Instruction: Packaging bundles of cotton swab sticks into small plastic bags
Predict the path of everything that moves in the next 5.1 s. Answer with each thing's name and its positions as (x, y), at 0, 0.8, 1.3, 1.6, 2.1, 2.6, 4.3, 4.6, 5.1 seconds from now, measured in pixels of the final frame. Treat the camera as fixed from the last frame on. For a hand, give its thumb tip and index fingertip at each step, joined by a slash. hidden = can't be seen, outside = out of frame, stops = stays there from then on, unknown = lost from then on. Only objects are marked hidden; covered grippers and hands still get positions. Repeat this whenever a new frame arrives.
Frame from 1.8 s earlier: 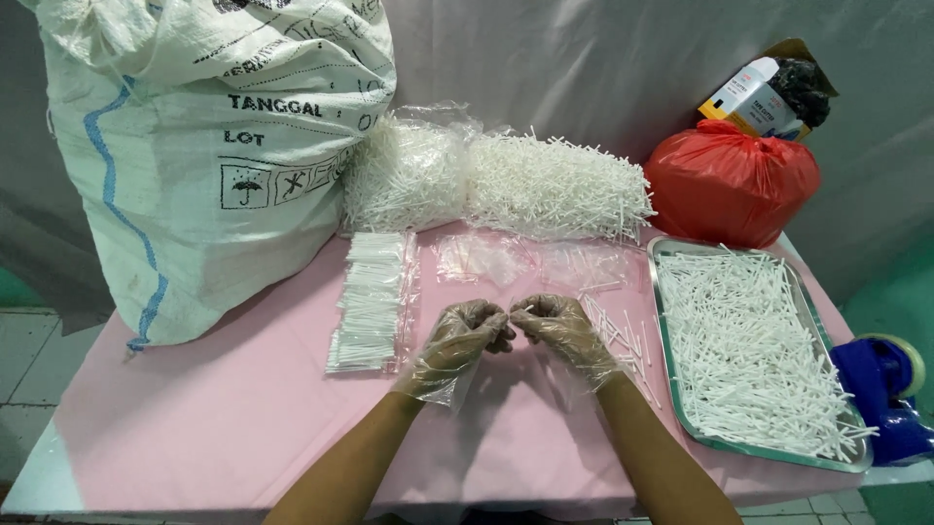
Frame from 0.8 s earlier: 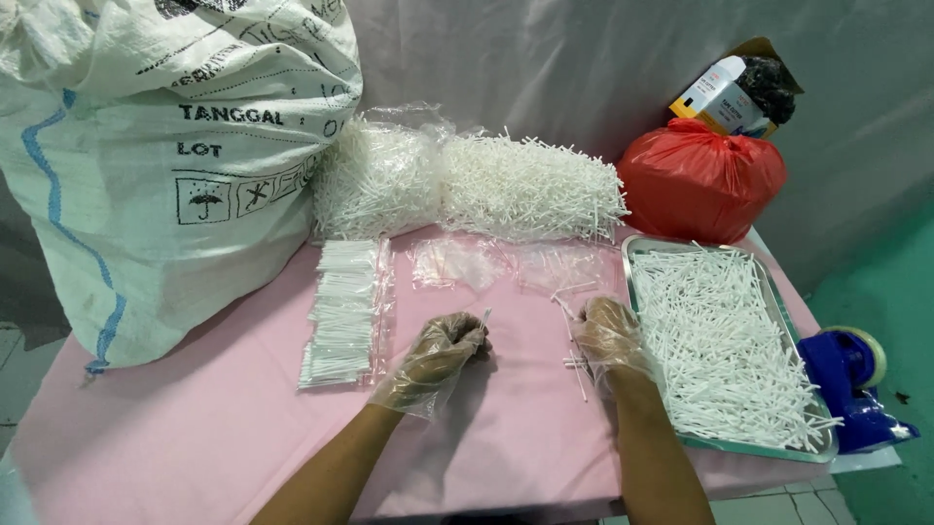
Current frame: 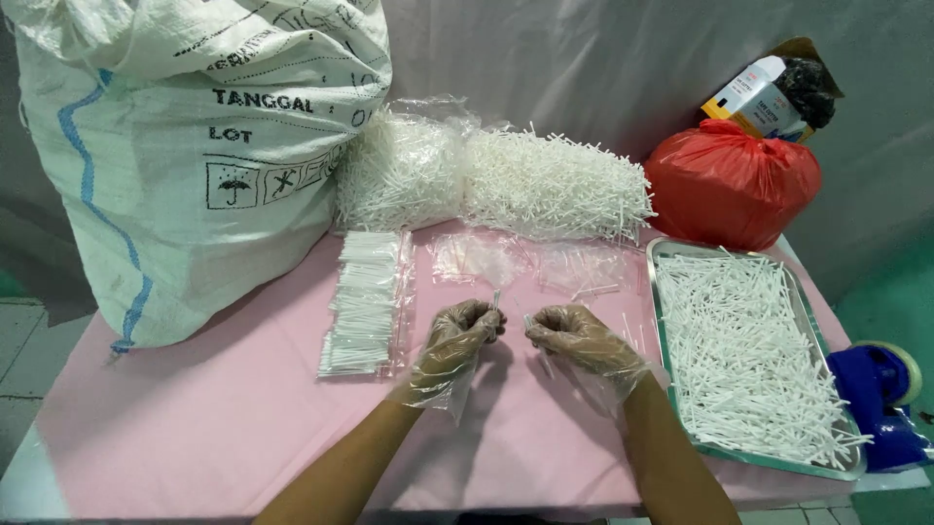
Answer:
small bundle of white cotton swabs: (496, 303) (518, 339) (502, 316) (506, 317) (511, 323) (507, 334) hidden hidden hidden
left hand: (503, 318)/(507, 316) (512, 339)/(515, 342) (511, 329)/(509, 326) (515, 327)/(515, 325) (508, 325)/(511, 327) (503, 337)/(497, 340) (524, 342)/(523, 319) (515, 349)/(519, 334) (567, 317)/(570, 313)
right hand: (523, 338)/(530, 350) (531, 321)/(530, 330) (529, 319)/(528, 322) (525, 314)/(525, 313) (511, 318)/(514, 322) (500, 330)/(503, 334) (556, 345)/(555, 357) (544, 345)/(544, 357) (568, 314)/(568, 326)

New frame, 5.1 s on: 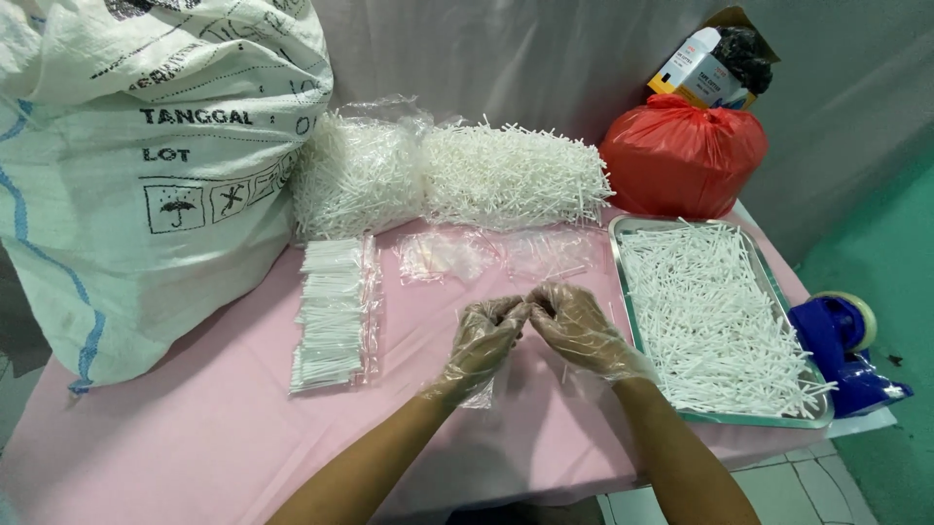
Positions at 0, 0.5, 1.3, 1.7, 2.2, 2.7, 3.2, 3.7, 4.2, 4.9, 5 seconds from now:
small bundle of white cotton swabs: (525, 302) (514, 295) (520, 305) (521, 308) (534, 314) (518, 310) (516, 309) (508, 302) (483, 277) (518, 298) (517, 297)
left hand: (531, 309)/(535, 304) (523, 303)/(528, 302) (522, 314)/(528, 313) (527, 307)/(533, 310) (535, 317)/(536, 327) (526, 310)/(528, 315) (527, 312)/(521, 312) (519, 306)/(516, 308) (491, 288)/(494, 292) (524, 308)/(522, 310) (523, 306)/(523, 307)
right hand: (531, 306)/(533, 317) (572, 331)/(587, 331) (584, 331)/(591, 343) (562, 309)/(566, 321) (525, 315)/(526, 325) (527, 313)/(530, 327) (522, 307)/(525, 320) (515, 325)/(511, 319) (542, 344)/(543, 335) (523, 312)/(525, 326) (520, 311)/(522, 326)

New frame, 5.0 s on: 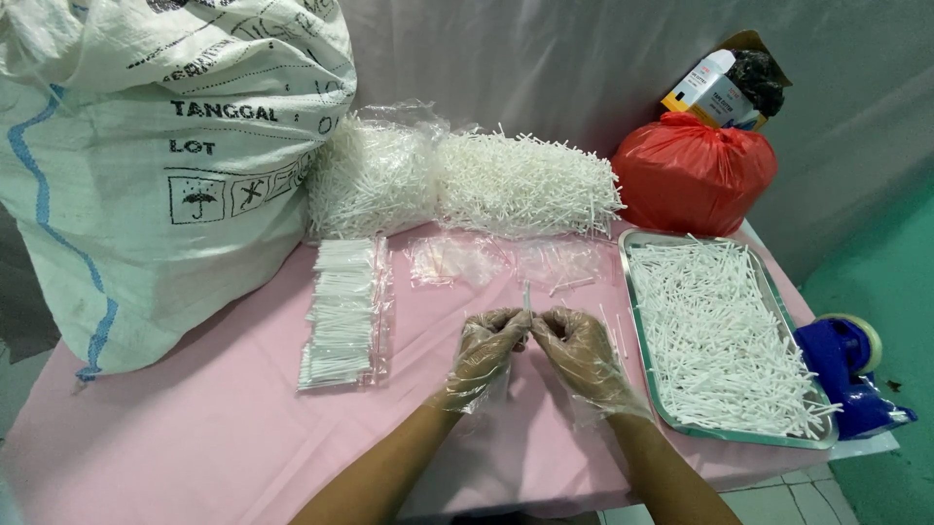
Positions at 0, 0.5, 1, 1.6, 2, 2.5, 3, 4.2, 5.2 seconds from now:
small bundle of white cotton swabs: (527, 305) (526, 305) (523, 300) (528, 309) (523, 309) (521, 305) (517, 302) (492, 330) (493, 339)
left hand: (532, 314)/(531, 315) (526, 316)/(530, 321) (522, 306)/(528, 311) (525, 314)/(529, 315) (521, 314)/(524, 314) (523, 312)/(524, 313) (518, 317)/(515, 318) (481, 320)/(473, 322) (497, 312)/(493, 309)
right hand: (529, 319)/(531, 334) (563, 309)/(564, 304) (561, 310)/(561, 315) (534, 316)/(536, 317) (528, 308)/(528, 305) (517, 312)/(515, 310) (514, 310)/(513, 315) (514, 326)/(511, 323) (579, 327)/(593, 327)

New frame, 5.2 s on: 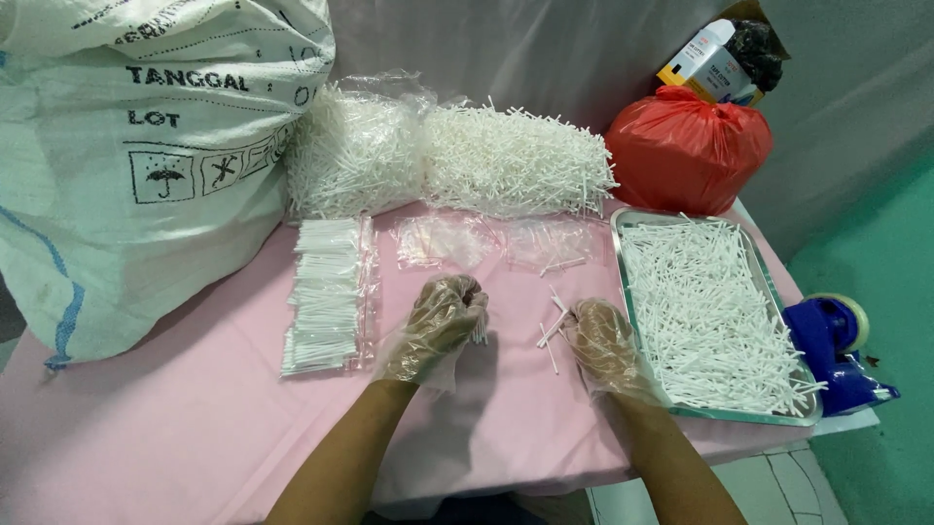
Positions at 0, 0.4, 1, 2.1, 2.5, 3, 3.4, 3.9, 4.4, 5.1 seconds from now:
left hand: (485, 300)/(480, 296) (501, 293)/(500, 290) (505, 278)/(505, 282) (509, 293)/(513, 299) (510, 291)/(513, 292) (513, 289)/(511, 286) (518, 297)/(516, 297) (518, 292)/(518, 290) (519, 289)/(519, 287) (515, 292)/(519, 295)
right hand: (569, 312)/(583, 312) (560, 299)/(555, 302) (523, 301)/(518, 315) (551, 307)/(546, 311) (539, 316)/(532, 308) (537, 310)/(530, 306) (537, 291)/(542, 280) (553, 279)/(557, 261) (541, 310)/(540, 313) (536, 292)/(531, 286)

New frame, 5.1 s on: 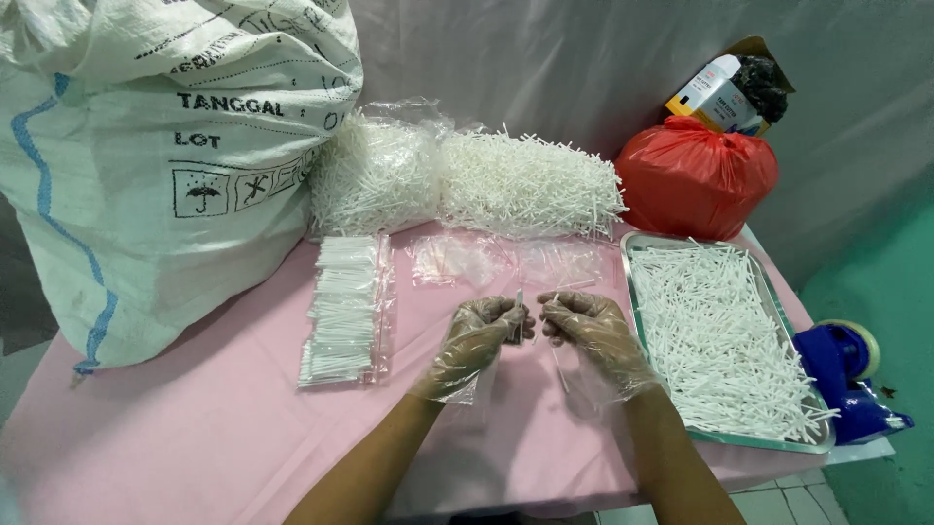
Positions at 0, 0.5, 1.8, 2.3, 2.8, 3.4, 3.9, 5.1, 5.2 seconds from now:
small bundle of white cotton swabs: (518, 314) (534, 308) (531, 321) (529, 315) (529, 312) (520, 310) (489, 299) (530, 325) (534, 327)
left hand: (527, 308)/(531, 310) (536, 322)/(536, 321) (550, 323)/(545, 320) (534, 317)/(536, 317) (530, 315)/(535, 316) (532, 314)/(529, 319) (517, 298)/(519, 303) (556, 323)/(553, 321) (554, 322)/(551, 319)
right hand: (548, 308)/(543, 302) (524, 319)/(525, 311) (536, 341)/(531, 349) (563, 333)/(562, 333) (575, 359)/(574, 363) (558, 338)/(551, 345) (560, 338)/(556, 338) (544, 321)/(539, 316) (548, 319)/(544, 316)

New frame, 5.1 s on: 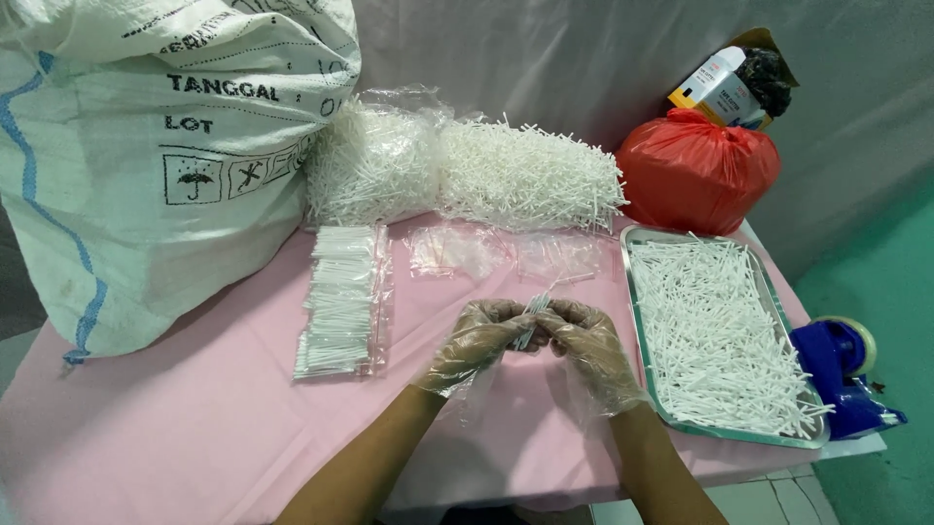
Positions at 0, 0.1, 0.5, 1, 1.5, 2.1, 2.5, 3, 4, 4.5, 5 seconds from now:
small bundle of white cotton swabs: (531, 321) (536, 323) (533, 332) (505, 328) (499, 305) stops
small bundle of white cotton swabs: hidden hidden hidden hidden hidden (577, 324) (565, 312) (548, 312) (549, 315) (545, 306) (552, 315)
left hand: (552, 317)/(549, 315) (551, 317)/(547, 313) (534, 307)/(533, 308) (500, 312)/(495, 312) (494, 317)/(500, 311) (528, 328)/(526, 323) (567, 341)/(564, 337) (548, 317)/(547, 322) (542, 331)/(545, 336) stops
right hand: (540, 316)/(536, 310) (544, 313)/(541, 310) (536, 303)/(535, 305) (503, 320)/(504, 330) (576, 362)/(583, 366) (579, 334)/(576, 341) (564, 315)/(559, 319) (568, 318)/(567, 318) (580, 352)/(579, 347) (569, 339)/(568, 335) (546, 334)/(550, 332)

